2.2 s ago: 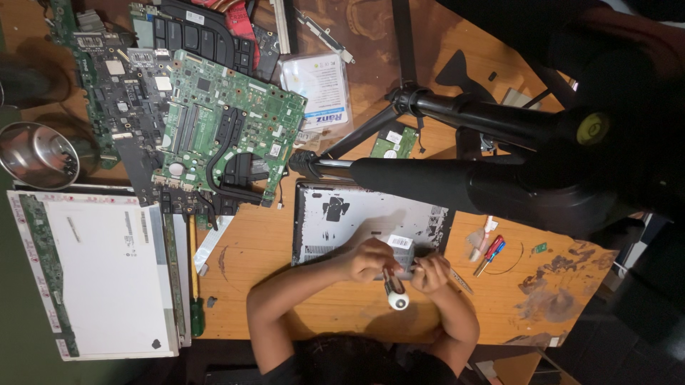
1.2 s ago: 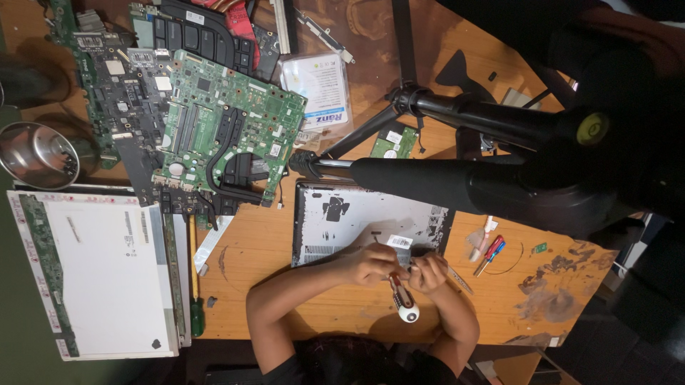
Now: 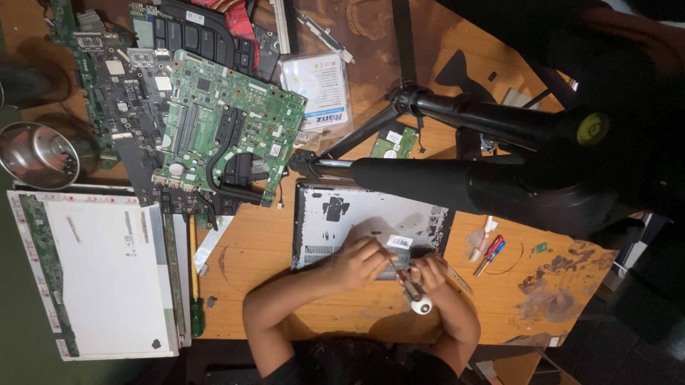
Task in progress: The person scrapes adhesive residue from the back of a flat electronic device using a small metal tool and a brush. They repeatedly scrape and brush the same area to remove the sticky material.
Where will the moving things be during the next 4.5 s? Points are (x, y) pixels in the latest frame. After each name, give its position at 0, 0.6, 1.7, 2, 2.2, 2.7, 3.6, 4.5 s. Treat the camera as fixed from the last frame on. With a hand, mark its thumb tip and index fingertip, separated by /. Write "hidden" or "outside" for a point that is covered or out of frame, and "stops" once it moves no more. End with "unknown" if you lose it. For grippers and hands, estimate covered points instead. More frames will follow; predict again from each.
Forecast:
screwdriver with red and white handle: (408, 284) (406, 282) (403, 278) (405, 275) (380, 226) (265, 259) (265, 262) (268, 277)
small metal scraping tool: (410, 266) (410, 263) (403, 249) (401, 247) (408, 248) (407, 250) (409, 256) (409, 256)
left hand: (392, 262)/(392, 256) (386, 255)/(392, 253) (381, 250)/(389, 249) (376, 247)/(384, 245) (335, 256)/(341, 251) (259, 296)/(252, 291) (370, 247)/(373, 238) (253, 289)/(252, 300)
right hand: (405, 271)/(412, 263) (411, 265)/(413, 263) (399, 303)/(407, 253) (398, 263)/(405, 249) (409, 259)/(410, 244) (412, 264)/(413, 252) stops

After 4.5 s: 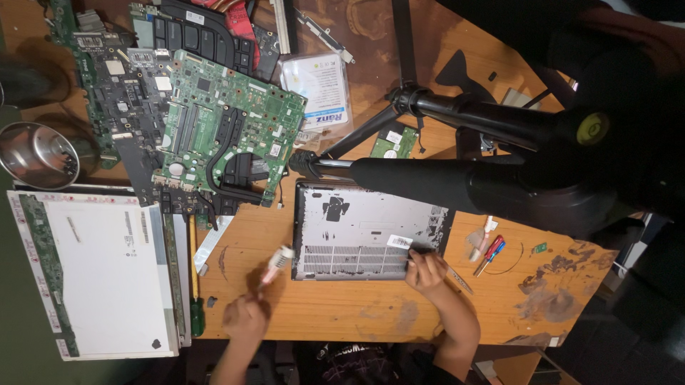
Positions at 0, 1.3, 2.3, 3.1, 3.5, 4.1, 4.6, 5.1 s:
screwdriver with red and white handle: (269, 277) (388, 293) (393, 303) (393, 303) (394, 303) stops
small metal scraping tool: (410, 256) (409, 255) (409, 255) (403, 246) (398, 251) (403, 246) (400, 246) (395, 247)
left hand: (253, 289)/(252, 300) (376, 261)/(387, 273) (380, 265)/(389, 278) stops

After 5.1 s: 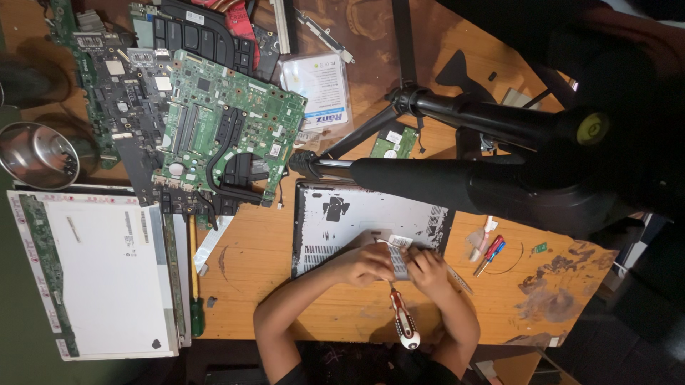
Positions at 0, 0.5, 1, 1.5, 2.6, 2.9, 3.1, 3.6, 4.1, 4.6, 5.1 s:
screwdriver with red and white handle: (398, 306) (396, 305) (400, 308) (400, 306) (399, 307) (394, 307) (367, 282) (260, 233) (266, 246) stops
left hand: (380, 264)/(391, 279) (382, 264)/(390, 278) (385, 268)/(394, 280) (386, 266)/(394, 280) (383, 264)/(395, 281) (385, 273)/(388, 280) (340, 279)/(347, 282) (248, 255)/(237, 252) (361, 248)/(369, 230) (366, 253)/(373, 237) (369, 253)/(374, 238)

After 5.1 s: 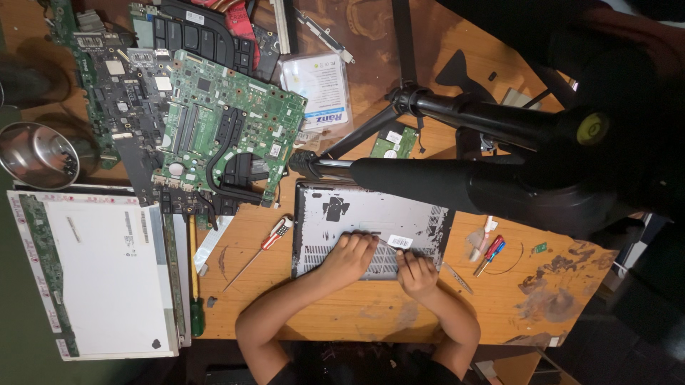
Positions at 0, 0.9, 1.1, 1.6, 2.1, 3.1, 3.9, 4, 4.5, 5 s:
small metal scraping tool: (392, 246) (394, 247) (394, 247) (394, 247) (437, 233) (435, 235) (398, 245) stops
left hand: (368, 253)/(374, 239) (373, 244)/(373, 232) (373, 242)/(373, 231) (373, 243)/(373, 230) (371, 238)/(370, 228) (371, 234)/(369, 244) (375, 239)/(373, 244) (372, 240)/(368, 245) (370, 241)/(368, 238) (366, 242)/(367, 237)
right hand: (400, 266)/(405, 260) (403, 259)/(405, 255) (405, 259)/(407, 256) (406, 256)/(406, 257) (439, 244)/(441, 247) (433, 245)/(434, 246) (409, 254)/(411, 258) stops

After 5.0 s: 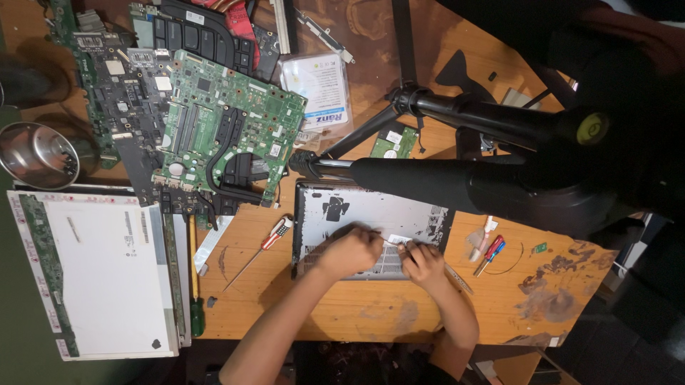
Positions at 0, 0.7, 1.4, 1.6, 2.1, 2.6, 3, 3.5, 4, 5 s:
small metal scraping tool: (396, 244) (405, 245) (399, 245) (398, 245) (396, 244) (398, 244) (393, 242) (414, 260) (408, 267) (390, 280)
left hand: (366, 242)/(367, 237) (375, 234)/(368, 228) (372, 238)/(369, 234) (371, 239)/(369, 235) (369, 244)/(372, 234) (369, 238)/(367, 230) (376, 280)/(377, 281) (363, 285)/(362, 285) (358, 281)/(359, 282) (360, 273)/(360, 278)
right hand: (406, 258)/(411, 259) (412, 253)/(416, 252) (405, 250)/(411, 257) (403, 255)/(408, 255) (404, 255)/(408, 257) (409, 253)/(411, 253) (408, 254)/(410, 253) (410, 262)/(410, 269) (409, 272)/(400, 268) (411, 271)/(406, 267)

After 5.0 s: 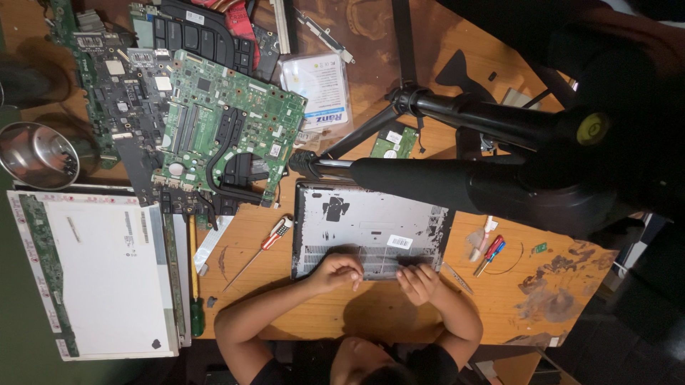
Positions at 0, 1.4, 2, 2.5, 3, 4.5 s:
left hand: (358, 273)/(359, 277) (359, 274)/(360, 274) (359, 272)/(361, 277) (360, 270)/(362, 273) (355, 266)/(360, 271) (367, 246)/(372, 238)
right hand: (410, 271)/(405, 266) (406, 269)/(401, 264) (403, 273)/(399, 269) (403, 273)/(398, 269) (398, 275)/(398, 271) (396, 283)/(398, 279)

